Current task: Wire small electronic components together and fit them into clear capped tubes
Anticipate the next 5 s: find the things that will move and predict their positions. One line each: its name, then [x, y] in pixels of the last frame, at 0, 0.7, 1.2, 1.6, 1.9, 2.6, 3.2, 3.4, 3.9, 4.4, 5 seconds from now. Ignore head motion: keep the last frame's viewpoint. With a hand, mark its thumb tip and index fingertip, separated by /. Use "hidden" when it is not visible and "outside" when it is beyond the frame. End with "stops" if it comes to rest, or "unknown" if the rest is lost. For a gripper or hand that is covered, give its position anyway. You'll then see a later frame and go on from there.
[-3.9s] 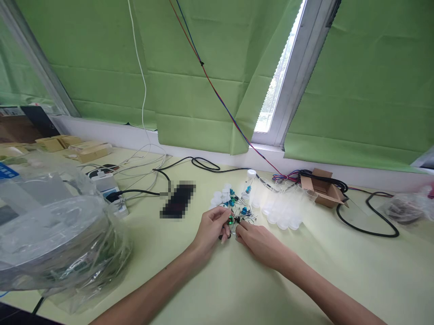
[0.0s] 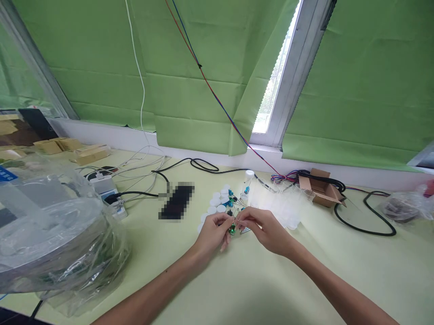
small green component with wire leads: [232, 229] [233, 232] [233, 226] [237, 223] [239, 220] [237, 218] [238, 219] [237, 218] [232, 218] [230, 220] [233, 216]
thin silver metal pin: [235, 219] [238, 221] [236, 217] [239, 213] [242, 211] [242, 214] [242, 213] [241, 214] [240, 217] [239, 218] [242, 214]
left hand: [237, 216]/[236, 227] [239, 220]/[239, 230] [236, 213]/[236, 225] [240, 216]/[241, 216] [241, 218]/[240, 216] [242, 220]/[241, 217] [242, 219]/[243, 213] [240, 218]/[240, 214] [238, 219]/[234, 217] [240, 219]/[231, 219] [240, 218]/[239, 213]
right hand: [244, 220]/[239, 227] [246, 219]/[240, 227] [244, 219]/[237, 221] [247, 211]/[245, 213] [248, 207]/[250, 211] [247, 209]/[249, 213] [246, 211]/[245, 213] [245, 212]/[246, 213] [245, 214]/[247, 214] [245, 214]/[247, 216] [248, 211]/[250, 213]

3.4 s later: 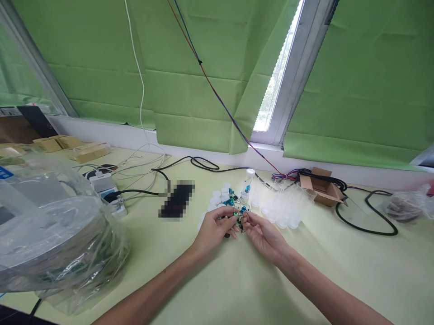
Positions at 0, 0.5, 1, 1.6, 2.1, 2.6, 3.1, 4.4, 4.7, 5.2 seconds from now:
left hand: [241, 217]/[241, 213] [239, 218]/[234, 215] [241, 218]/[232, 218] [241, 217]/[240, 212] [243, 218]/[242, 216] stops
right hand: [246, 211]/[247, 212] [246, 213]/[248, 213] [246, 213]/[247, 215] [249, 210]/[250, 211] [249, 209]/[251, 212] [248, 209]/[250, 213] [248, 208]/[250, 213] [250, 208]/[248, 202] stops

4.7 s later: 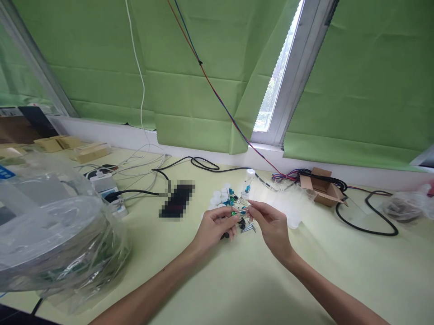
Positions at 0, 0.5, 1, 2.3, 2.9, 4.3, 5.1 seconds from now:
right hand: [251, 209]/[248, 202] [251, 208]/[248, 202] [250, 207]/[249, 205] [249, 206]/[250, 217] [251, 206]/[245, 208] [255, 204]/[253, 215] [254, 202]/[253, 217]

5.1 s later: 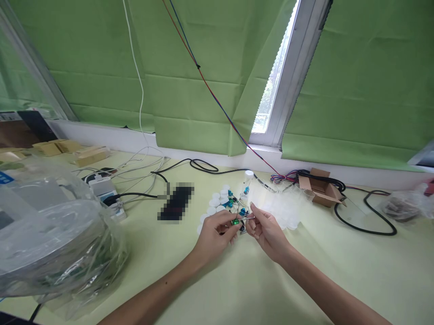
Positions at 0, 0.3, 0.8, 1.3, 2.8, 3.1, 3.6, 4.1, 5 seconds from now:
right hand: [252, 204]/[251, 219] [251, 206]/[253, 221] [254, 205]/[250, 210] [252, 209]/[252, 216] [250, 208]/[246, 208] [251, 210]/[248, 216] [252, 211]/[251, 220] [250, 213]/[249, 213] [248, 211]/[248, 218]

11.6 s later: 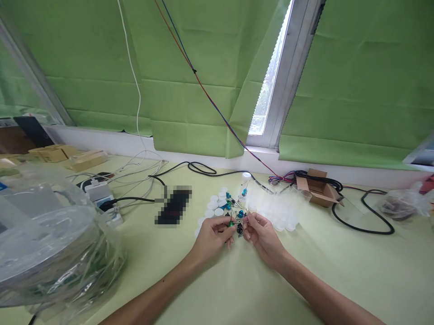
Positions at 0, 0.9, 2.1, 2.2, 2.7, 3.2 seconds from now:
right hand: [249, 212]/[246, 223] [249, 213]/[247, 217] [246, 220]/[245, 225] stops

